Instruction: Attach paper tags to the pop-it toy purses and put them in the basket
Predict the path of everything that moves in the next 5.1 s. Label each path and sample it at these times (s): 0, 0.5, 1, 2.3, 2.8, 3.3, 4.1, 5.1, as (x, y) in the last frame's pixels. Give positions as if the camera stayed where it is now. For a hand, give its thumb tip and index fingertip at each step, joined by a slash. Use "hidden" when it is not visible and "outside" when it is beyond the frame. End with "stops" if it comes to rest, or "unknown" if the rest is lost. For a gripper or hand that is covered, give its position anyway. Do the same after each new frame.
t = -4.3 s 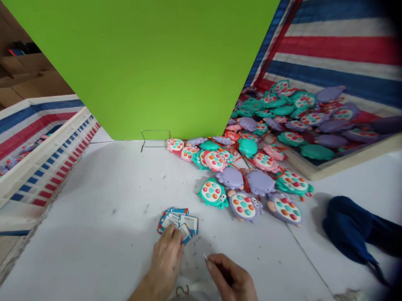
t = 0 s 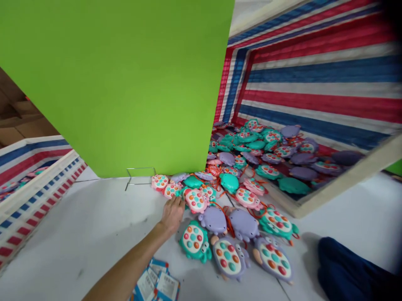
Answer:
teal pop-it toy purse: (182, 196) (180, 209) (218, 284) outside outside (229, 294) outside outside
left hand: (181, 208)/(186, 208) (175, 202)/(177, 205) (212, 268)/(213, 275) outside outside outside outside outside

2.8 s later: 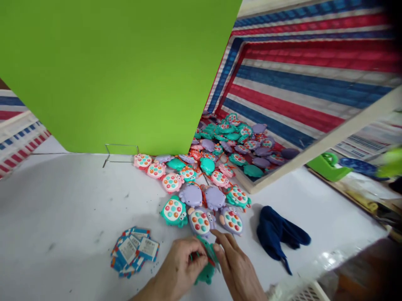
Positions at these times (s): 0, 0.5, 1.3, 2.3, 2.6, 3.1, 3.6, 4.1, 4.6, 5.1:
teal pop-it toy purse: (205, 264) (203, 245) (208, 262) (194, 259) (192, 258) (192, 261) (192, 265) (186, 265) (188, 259) (191, 264)
blue and white paper tag: (211, 253) (220, 250) (205, 254) hidden hidden hidden hidden (196, 274) hidden hidden
left hand: (209, 259)/(214, 270) (224, 272)/(229, 285) (214, 266)/(210, 277) (206, 262)/(211, 278) (203, 262)/(208, 278) (201, 260)/(202, 278) (199, 262)/(201, 280) (195, 263)/(196, 270) (194, 274)/(200, 286) (196, 279)/(200, 285)
right hand: (217, 247)/(209, 234) (224, 243)/(214, 232) (225, 260)/(222, 266) (214, 256)/(209, 266) (210, 255)/(205, 266) (206, 258)/(200, 262) (203, 262)/(200, 264) (198, 264)/(196, 270) (197, 276)/(197, 290) (199, 281)/(200, 292)

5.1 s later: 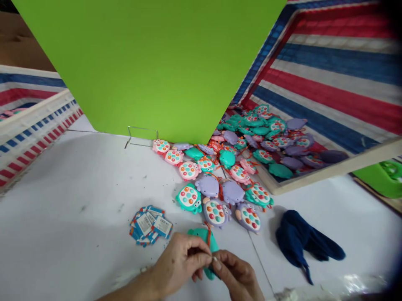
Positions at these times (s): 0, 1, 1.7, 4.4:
teal pop-it toy purse: (205, 246) (202, 251) (198, 249) outside
blue and white paper tag: hidden (217, 281) (208, 281) hidden
left hand: (209, 260)/(213, 266) (208, 265)/(213, 279) (206, 266)/(212, 281) (121, 280)/(125, 256)
right hand: (212, 262)/(211, 272) (213, 264)/(215, 283) (211, 265)/(212, 281) (183, 281)/(181, 279)

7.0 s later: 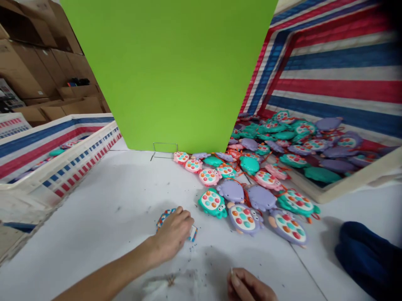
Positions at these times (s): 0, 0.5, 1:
blue and white paper tag: (191, 232) (187, 228) (190, 249)
left hand: (188, 234)/(192, 236) (182, 227)/(183, 233) (192, 248)/(187, 256)

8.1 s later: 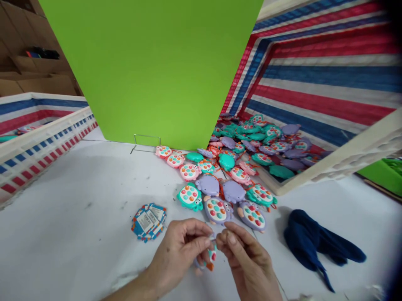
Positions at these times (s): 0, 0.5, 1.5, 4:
left hand: (212, 239)/(214, 241) (215, 242)/(217, 249) (217, 250)/(219, 262) (131, 262)/(134, 250)
right hand: (230, 236)/(228, 227) (229, 238)/(223, 240) (220, 253)/(218, 241) (180, 275)/(177, 269)

